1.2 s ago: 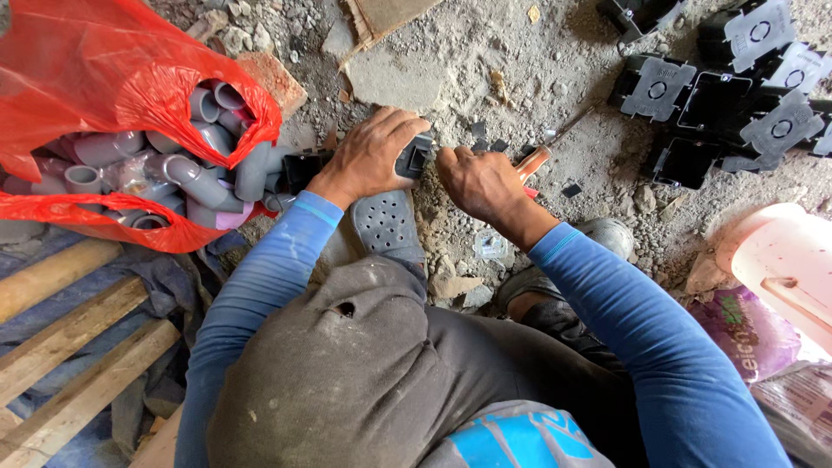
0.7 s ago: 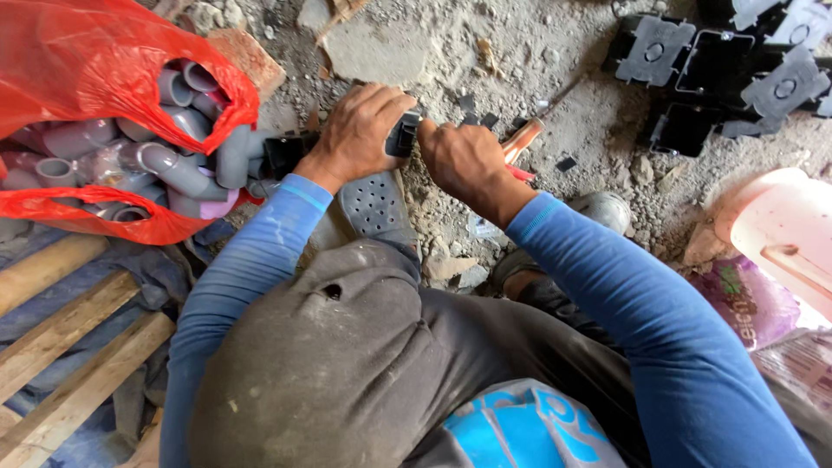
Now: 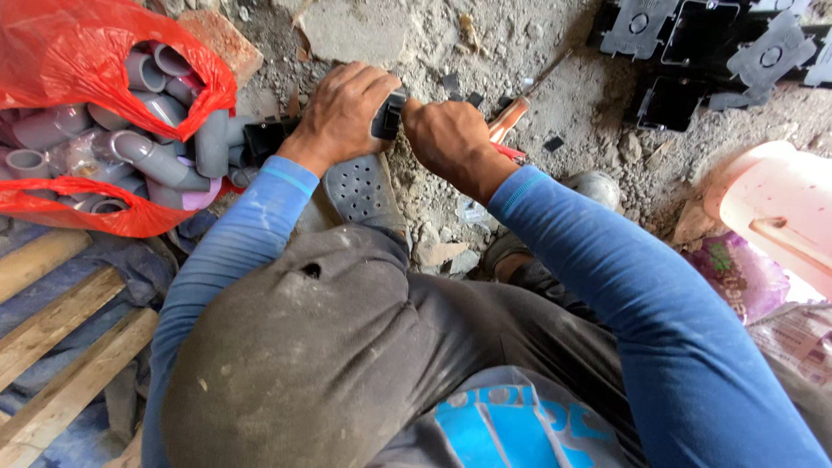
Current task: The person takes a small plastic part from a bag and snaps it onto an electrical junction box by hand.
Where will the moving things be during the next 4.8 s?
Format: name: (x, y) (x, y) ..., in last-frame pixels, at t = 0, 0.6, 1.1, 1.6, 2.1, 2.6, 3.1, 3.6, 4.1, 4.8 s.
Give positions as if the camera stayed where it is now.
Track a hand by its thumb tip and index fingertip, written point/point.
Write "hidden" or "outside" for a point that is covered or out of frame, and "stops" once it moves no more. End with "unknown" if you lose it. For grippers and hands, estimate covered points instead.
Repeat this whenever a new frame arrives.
black plastic junction box: (387, 114) (385, 113) (387, 118) (381, 118) (378, 93) (396, 100) (395, 117) stops
red utility knife: (503, 149) (506, 148) (471, 130) (423, 106) (454, 169) (459, 178) hidden hidden hidden hidden
left hand: (394, 132)/(393, 80) (387, 130)/(390, 78) (376, 126)/(393, 86) (391, 160)/(393, 87) (413, 127)/(355, 61) (407, 137)/(377, 69) (398, 160)/(389, 70) (396, 152)/(402, 82) (410, 164)/(400, 89) (418, 158)/(396, 82)
right hand: (417, 119)/(427, 120) (412, 118)/(425, 116) (411, 124)/(419, 124) (428, 111)/(444, 109) (426, 98)/(423, 118) (414, 116)/(420, 134) (403, 150)/(422, 150) (416, 162)/(430, 159) stops

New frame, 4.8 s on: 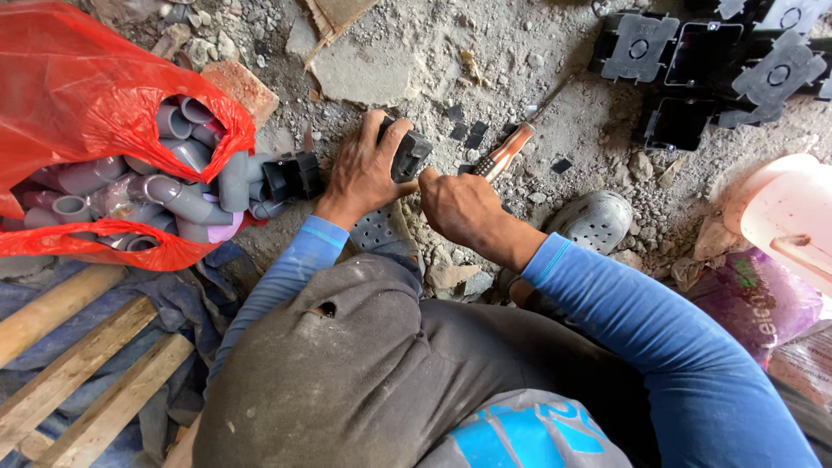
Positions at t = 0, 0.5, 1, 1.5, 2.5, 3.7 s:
black plastic junction box: (406, 151) (406, 151) (402, 150) (403, 148) (415, 212) (405, 195)
red utility knife: hidden hidden hidden (476, 229) (544, 107) (544, 107)
left hand: (430, 191)/(407, 121) (428, 187)/(405, 121) (416, 168)/(406, 125) (423, 184)/(390, 113) (427, 241)/(417, 178) (410, 205)/(393, 177)
right hand: (423, 193)/(440, 192) (419, 190)/(434, 191) (415, 184)/(432, 187) (426, 170)/(440, 174) (429, 208)/(412, 191) (419, 185)/(422, 187)

